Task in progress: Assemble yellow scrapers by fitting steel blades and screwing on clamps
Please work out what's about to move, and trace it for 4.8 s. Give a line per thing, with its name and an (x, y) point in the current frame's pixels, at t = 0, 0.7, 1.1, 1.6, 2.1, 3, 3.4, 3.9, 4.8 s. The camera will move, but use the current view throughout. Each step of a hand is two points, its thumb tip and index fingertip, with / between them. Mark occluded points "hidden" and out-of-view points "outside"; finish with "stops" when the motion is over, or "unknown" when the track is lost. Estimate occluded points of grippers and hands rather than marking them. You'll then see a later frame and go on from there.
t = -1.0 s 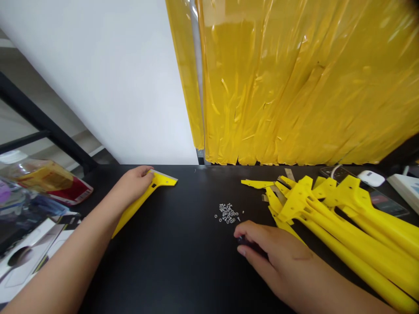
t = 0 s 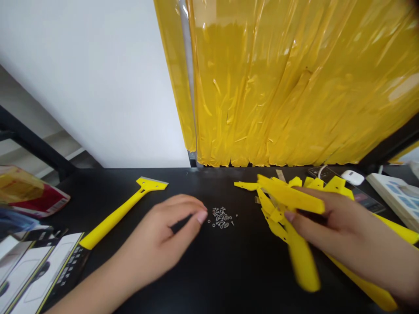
dark red screwdriver: hidden hidden hidden hidden (266, 247) hidden hidden hidden (267, 238)
yellow scraper handle: (297, 240) (218, 256) (217, 261) (213, 275) (206, 267) (207, 284) (210, 277) (198, 267) (198, 297)
yellow clamp plate: (278, 229) (278, 229) (272, 228) (268, 247) (261, 275) (262, 281) stops
steel blade: hidden hidden hidden hidden hidden (270, 197) (266, 194) (261, 209) (247, 262)
yellow clamp plate: (266, 205) (266, 205) (265, 201) (260, 202) (260, 216) stops
left hand: (205, 217)/(212, 220) (218, 220)/(228, 241) (221, 224)/(232, 243) (222, 225)/(234, 244) (216, 221)/(226, 242) (219, 222)/(229, 244) (221, 223)/(230, 245) (221, 225)/(225, 237) (241, 270)/(243, 275)
right hand: (288, 213)/(282, 214) (276, 226)/(271, 210) (269, 210)/(274, 198) (267, 207)/(270, 200) (259, 250)/(255, 237) (275, 204)/(281, 208) (275, 204)/(281, 209) unknown

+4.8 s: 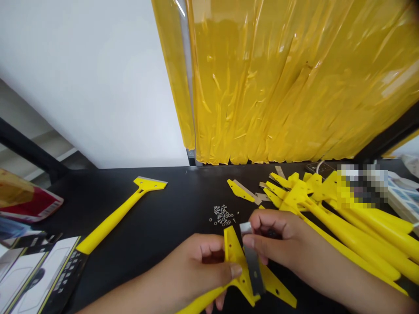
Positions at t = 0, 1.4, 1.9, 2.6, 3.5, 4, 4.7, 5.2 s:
dark red screwdriver: (272, 235) (265, 251) (270, 249) (268, 249) (274, 242) (274, 245) (271, 245) (280, 244)
yellow scraper handle: (206, 298) (203, 296) (202, 293) (202, 298) (199, 285) (202, 292) stops
steel blade: (252, 259) (236, 249) (234, 246) (237, 252) (223, 233) (226, 241) (228, 244) (227, 239)
left hand: (246, 268)/(248, 272) (238, 250)/(236, 263) (237, 246)/(235, 264) (238, 250)/(238, 269) (222, 233)/(226, 255) (227, 238)/(233, 265) (229, 242)/(235, 269) (230, 241)/(234, 264)
right hand: (241, 238)/(256, 248) (237, 257)/(247, 265) (240, 251)/(248, 269) (238, 254)/(245, 265) (246, 245)/(259, 254) (246, 246)/(263, 269) (245, 249)/(250, 262) (247, 245)/(250, 260)

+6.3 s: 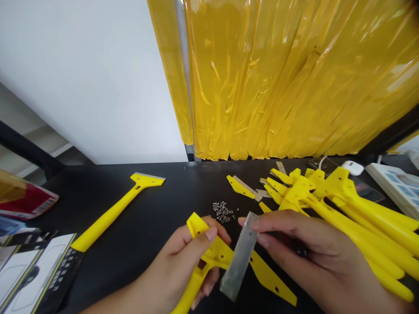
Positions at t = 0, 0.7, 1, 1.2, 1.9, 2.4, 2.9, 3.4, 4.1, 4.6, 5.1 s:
dark red screwdriver: (299, 249) (269, 238) (266, 238) (266, 239) (264, 242) (263, 240) (266, 242) (268, 239) (266, 246) (274, 239) (277, 274)
yellow scraper handle: (194, 284) (196, 279) (196, 282) (195, 281) (195, 283) (194, 285) (198, 286) (199, 283) (204, 289) (194, 285) (192, 281)
yellow clamp plate: (271, 279) (271, 279) (271, 279) (271, 279) (271, 279) (271, 279) (271, 279) (271, 279) (271, 279) (268, 278) (256, 279)
steel blade: (240, 256) (229, 231) (229, 237) (229, 238) (230, 239) (230, 237) (230, 234) (231, 232) (229, 237) (223, 233) (223, 230)
left hand: (215, 223)/(224, 244) (218, 221)/(228, 233) (226, 223)/(225, 237) (225, 222)/(224, 236) (226, 225)/(226, 238) (227, 226)/(226, 238) (230, 234)/(234, 243) (228, 230)/(237, 239) (233, 238)/(237, 249) (228, 231)/(232, 241) (224, 225)/(231, 235)
right hand: (259, 238)/(249, 232) (242, 239)/(251, 251) (242, 242)/(247, 256) (242, 244)/(246, 257) (239, 243)/(246, 260) (240, 242)/(248, 258) (241, 242)/(250, 258) (242, 239)/(255, 254) (241, 246)/(252, 260) (249, 248)/(261, 253) (273, 286)/(276, 286)

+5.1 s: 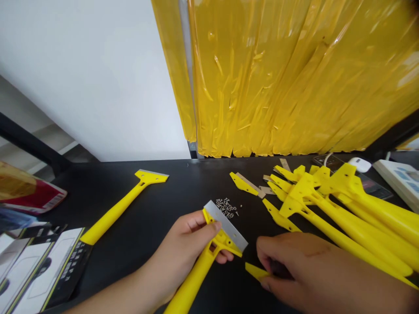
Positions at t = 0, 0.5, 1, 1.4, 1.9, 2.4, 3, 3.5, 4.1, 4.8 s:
dark red screwdriver: (280, 269) (266, 233) (264, 235) (262, 241) (267, 238) (268, 234) (268, 237) (269, 239) (272, 237) (281, 237)
yellow scraper handle: (197, 274) (208, 290) (221, 292) (221, 294) (220, 287) (219, 286) (214, 284) (214, 282) (209, 279) (202, 276)
yellow clamp plate: (259, 273) (250, 253) (247, 258) (246, 264) (238, 247) (238, 246) (235, 246) (233, 243) (230, 239) (224, 232)
steel blade: (227, 225) (225, 226) (235, 228) (237, 231) (234, 228) (235, 230) (236, 234) (234, 230) (232, 225) (229, 220)
left hand: (228, 221)/(235, 230) (241, 237)/(248, 249) (235, 237)/(255, 251) (238, 238)/(253, 257) (237, 233)/(245, 251) (237, 233)/(247, 250) (234, 230)/(246, 249) (232, 228)/(246, 250) (225, 219)/(238, 237) (218, 217)/(234, 236)
right hand: (277, 280)/(279, 281) (239, 238)/(253, 249) (234, 236)/(251, 245) (233, 249)/(254, 252) (241, 246)/(248, 247) (246, 237)/(250, 250) (243, 238)/(247, 253) (243, 243)/(257, 263) (246, 255)/(252, 261) (250, 260)/(266, 263)

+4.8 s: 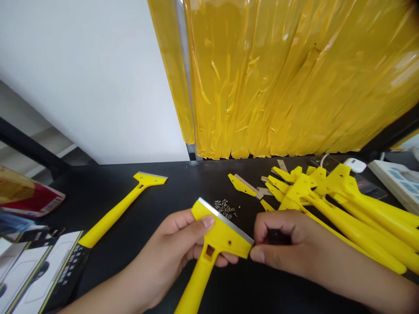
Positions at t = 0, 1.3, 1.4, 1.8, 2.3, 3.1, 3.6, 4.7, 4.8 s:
dark red screwdriver: (278, 237) (273, 272) (271, 262) (265, 230) (274, 217) (267, 220) hidden (262, 225) (260, 226)
yellow scraper handle: (200, 277) (255, 303) (253, 295) (212, 277) (206, 273) (207, 275) (210, 278) stops
yellow clamp plate: (221, 233) (250, 293) (251, 287) (230, 237) (218, 229) (218, 228) (223, 234) (220, 231) (219, 229)
steel blade: (227, 221) (255, 272) (249, 263) (232, 224) (218, 218) (217, 216) (223, 221) (220, 220) (220, 218)
right hand: (247, 260)/(263, 263) (255, 305)/(260, 307) (248, 290)/(256, 294) (240, 241)/(250, 252) (252, 216)/(252, 221) (247, 217)/(244, 223) (237, 240)/(248, 243) (239, 230)/(248, 241) (237, 232)/(249, 242)

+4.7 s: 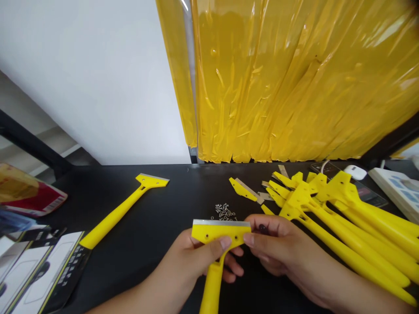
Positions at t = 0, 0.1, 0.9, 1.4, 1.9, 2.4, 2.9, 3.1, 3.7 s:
yellow scraper handle: (213, 283) (211, 281) (211, 282) (209, 283) (209, 284) (200, 268) (202, 270) (202, 272) (206, 283)
yellow clamp plate: (221, 235) (221, 233) (220, 234) (221, 235) (221, 236) (209, 220) (212, 222) (212, 224) (216, 232)
steel blade: (222, 223) (221, 222) (221, 224) (221, 224) (222, 226) (209, 212) (212, 213) (212, 215) (218, 222)
small steel screw: hidden hidden hidden hidden hidden hidden hidden (245, 223) (232, 236)
left hand: (234, 236)/(243, 243) (233, 234)/(240, 244) (235, 237)/(241, 250) (234, 239)/(238, 250) (234, 241)/(242, 250) (220, 219)/(226, 226) (222, 222)/(229, 231) (223, 223)/(230, 234) (230, 233)/(235, 250)
right hand: (241, 235)/(249, 246) (239, 236)/(250, 246) (236, 240)/(243, 251) (237, 241)/(244, 256) (237, 242)/(244, 258) (248, 228)/(238, 223) (246, 227)/(246, 233) (252, 227)/(249, 231) (245, 244)/(239, 252)

